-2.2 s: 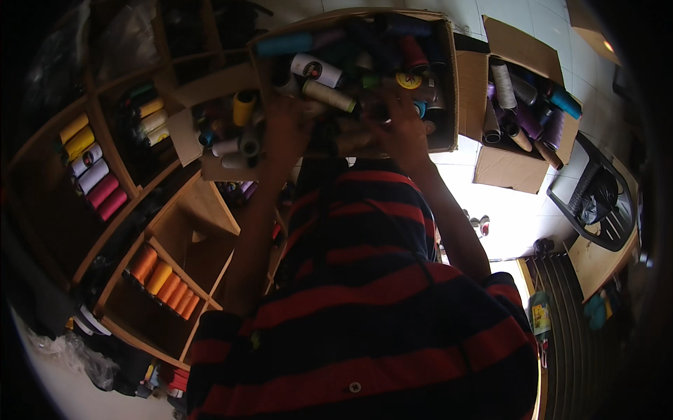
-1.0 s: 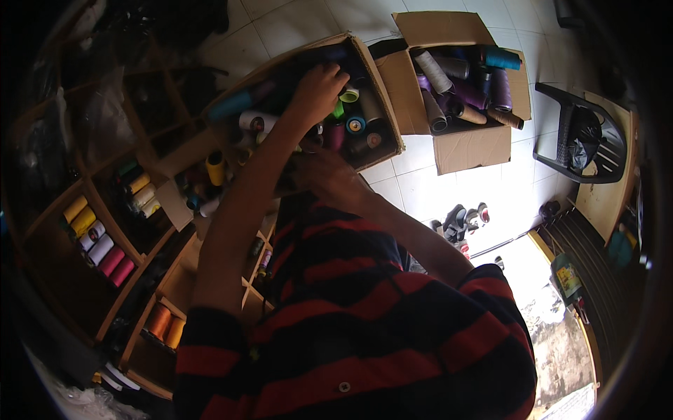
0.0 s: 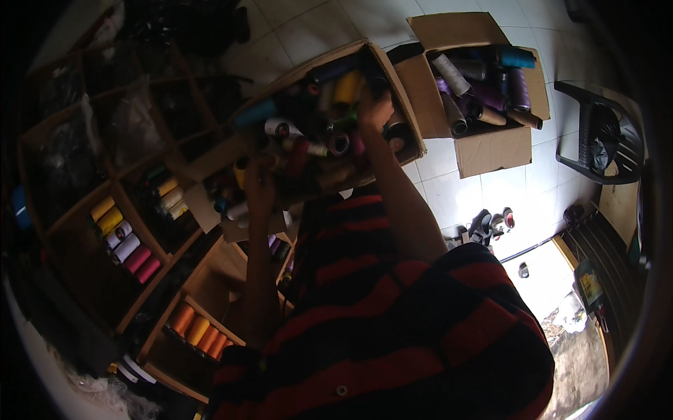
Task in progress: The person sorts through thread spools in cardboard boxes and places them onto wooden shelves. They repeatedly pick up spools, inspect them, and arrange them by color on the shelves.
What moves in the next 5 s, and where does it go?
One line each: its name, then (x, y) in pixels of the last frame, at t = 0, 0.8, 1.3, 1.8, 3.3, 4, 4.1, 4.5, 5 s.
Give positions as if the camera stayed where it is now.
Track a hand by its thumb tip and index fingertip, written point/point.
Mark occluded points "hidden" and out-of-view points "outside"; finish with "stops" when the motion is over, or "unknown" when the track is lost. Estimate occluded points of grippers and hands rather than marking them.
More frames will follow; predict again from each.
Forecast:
large cream thread spool: hidden (353, 102) (299, 134) (275, 108) (292, 97) stops
off-white thread spool: hidden (391, 112) (387, 113) (328, 113) (332, 108) stops
left hand: (266, 173)/(269, 161) (337, 108)/(348, 88) (288, 146)/(297, 121) (327, 125)/(313, 106) (325, 170)/(331, 163) (312, 190)/(315, 183) (309, 193)/(313, 185) (277, 192)/(275, 184) (273, 148)/(275, 142)
right hand: (360, 83)/(376, 87) (378, 136)/(391, 120) (382, 147)/(381, 129) (339, 164)/(336, 157) (355, 152)/(338, 141) (373, 128)/(379, 106) (378, 129)/(385, 107) (364, 154)/(339, 133) (396, 179)/(395, 162)

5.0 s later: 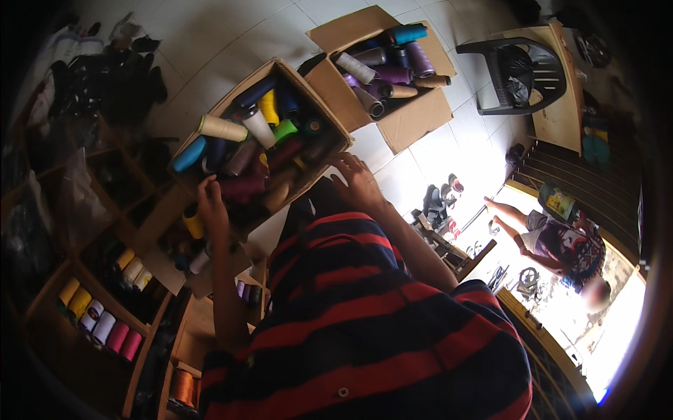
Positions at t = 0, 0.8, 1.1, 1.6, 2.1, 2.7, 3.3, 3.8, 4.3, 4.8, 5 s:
teal thread spool: (407, 34) (407, 34) (407, 34) (407, 34) (407, 34) (407, 34) (405, 33) (378, 46) stops
lavender thread spool: (419, 60) (419, 60) (419, 60) (419, 60) (419, 60) (419, 60) (419, 60) (419, 60) (427, 56) (420, 39) (427, 39)
dark gray thread spool with round label: (369, 58) (355, 62) (349, 63) (330, 59) (317, 71) (326, 70) (333, 66) (352, 56) hidden hidden hidden
slim tan thread cone: (432, 81) (432, 81) (432, 81) (432, 81) (432, 81) (432, 81) (432, 81) (432, 81) (431, 91) (401, 95) (402, 98)
left hand: (215, 184)/(215, 178) (333, 106)/(321, 99) (365, 73)/(354, 52) (337, 62)/(316, 59) (323, 73)/(308, 76) (331, 75)/(313, 76) (343, 69)/(322, 66) (362, 72)/(368, 48) (419, 61)/(408, 45) (386, 66)/(379, 51) (389, 74)/(385, 58)
right hand: (335, 175)/(329, 159) (406, 103)/(404, 82) (402, 105)/(400, 86) (353, 85)/(354, 76) (386, 89)/(384, 73) (375, 73)/(359, 64) (415, 43)/(422, 26) (386, 72)/(380, 65) (430, 99)/(433, 87) (397, 110)/(394, 97) (417, 105)/(414, 95)

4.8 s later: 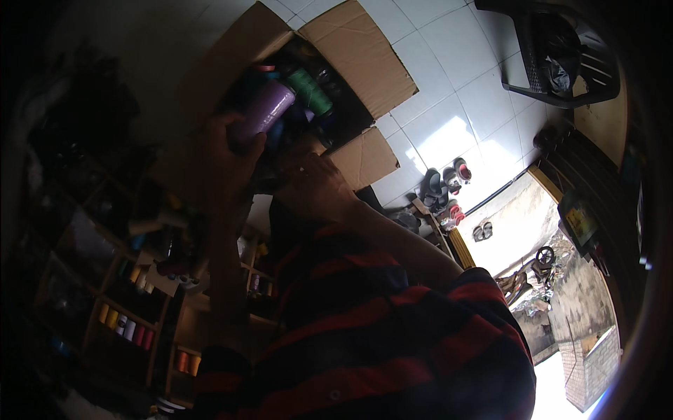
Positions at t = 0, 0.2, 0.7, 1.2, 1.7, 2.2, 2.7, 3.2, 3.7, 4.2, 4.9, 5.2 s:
lavender thread spool: (263, 112) (274, 114) (263, 132) stops
left hand: (257, 137)/(240, 119) (264, 147)/(252, 126) (299, 97)/(301, 81) (287, 117)/(290, 106) (306, 120)/(319, 104) (313, 118)/(323, 105) (329, 129)/(332, 107) (224, 268)/(238, 265) (271, 282)/(282, 280) (300, 263)/(305, 258) (294, 287)/(295, 283) (293, 320)/(309, 312)
right hand: (291, 184)/(287, 166) (329, 165)/(323, 150) (305, 147)/(317, 111) (311, 161)/(308, 127) (332, 155)/(329, 123) (317, 187)/(312, 168) (344, 133)/(339, 111) (305, 154)/(292, 139) (281, 123)/(248, 125) (284, 132)/(272, 122) (253, 163)/(242, 164) (243, 233)/(238, 236)

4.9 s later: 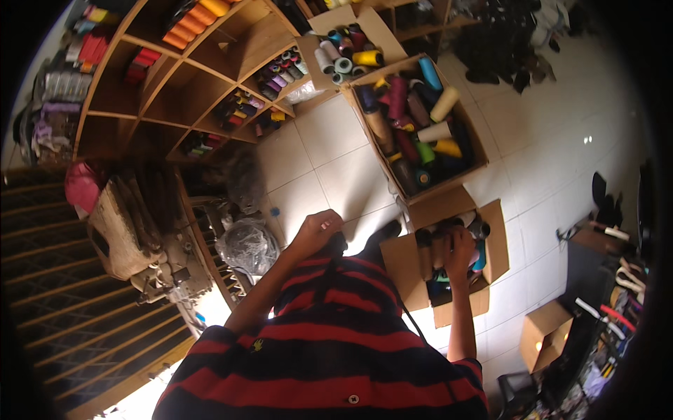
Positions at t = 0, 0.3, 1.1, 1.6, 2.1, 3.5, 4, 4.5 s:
slim cream thread spool: hidden hidden hidden hidden hidden (424, 99) (443, 181) (440, 158)
gray-beige thread spool: hidden hidden hidden hidden hidden hidden (399, 88) (372, 70)
left hand: (339, 223)/(340, 223) (298, 208)/(301, 226) (211, 217)/(221, 225) (251, 167)/(250, 166) (310, 111)/(313, 110) (413, 87)/(421, 84) (386, 98)/(395, 93) (361, 68)/(363, 62)
right hand: (448, 238)/(451, 229) (414, 209)/(413, 203) (310, 197)/(310, 192) (410, 173)/(411, 166) (396, 141)/(411, 132) (413, 109)/(431, 112) (430, 179)/(444, 195) (405, 95)/(409, 82)

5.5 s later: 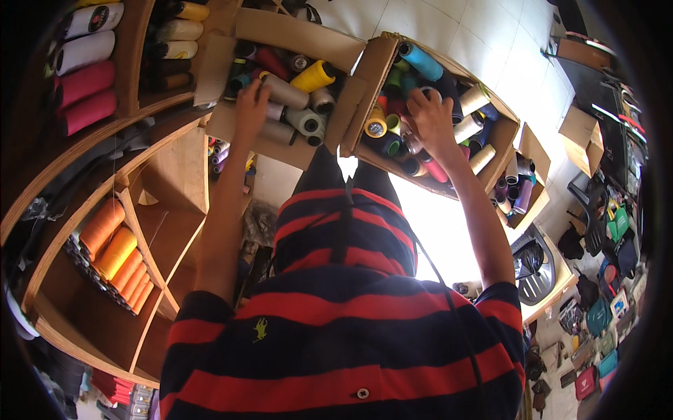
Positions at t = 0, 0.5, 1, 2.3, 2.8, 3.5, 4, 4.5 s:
dark pink thread spool: (434, 168) (434, 168) (434, 168) (434, 168) hidden hidden hidden (423, 155)
left hand: (268, 87)/(260, 82) (326, 101)/(319, 85) (388, 106)/(399, 94) (416, 151)/(406, 131) (451, 168)/(432, 145) (459, 188)/(456, 164) (467, 184)/(467, 170) (412, 155)/(410, 133)
right hand: (408, 119)/(413, 105) (433, 150)/(443, 141) (437, 157)/(448, 148) (449, 146)/(456, 130) (455, 163)/(454, 143) (433, 135)/(428, 126) (456, 142)/(450, 132) (475, 149)/(473, 142)

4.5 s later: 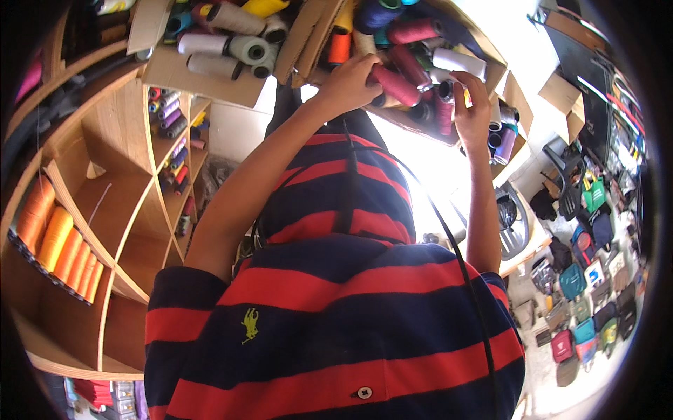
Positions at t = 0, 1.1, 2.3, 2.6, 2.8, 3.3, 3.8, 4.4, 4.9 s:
magenta thread spool: (445, 113) (457, 128) (447, 58) (479, 80) (481, 114) (233, 273) (165, 286) (112, 300) hidden
maroon thread spool: (409, 67) (409, 67) (415, 27) (435, 24) (429, 44) (231, 221) (180, 284) (186, 299) (186, 297)
dark pink thread spool: (394, 85) hidden (433, 90) (410, 76) (343, 93) (216, 236) (194, 300) (201, 310) (197, 307)
left hand: (381, 86)/(378, 63) (410, 104)/(420, 92) (430, 101)/(429, 75) (418, 84)/(406, 55) (341, 84)/(340, 62) (200, 243)/(217, 207) (187, 316)/(180, 292) (198, 320)/(188, 305) (195, 314)/(187, 299)
right hand: (457, 84)/(455, 76) (478, 129)/(468, 121) (417, 29)/(428, 19) (458, 35)/(462, 26) (459, 62)/(465, 45) (226, 245)/(205, 224) (153, 282)/(144, 269) (117, 308)/(106, 303) (109, 291)/(99, 294)

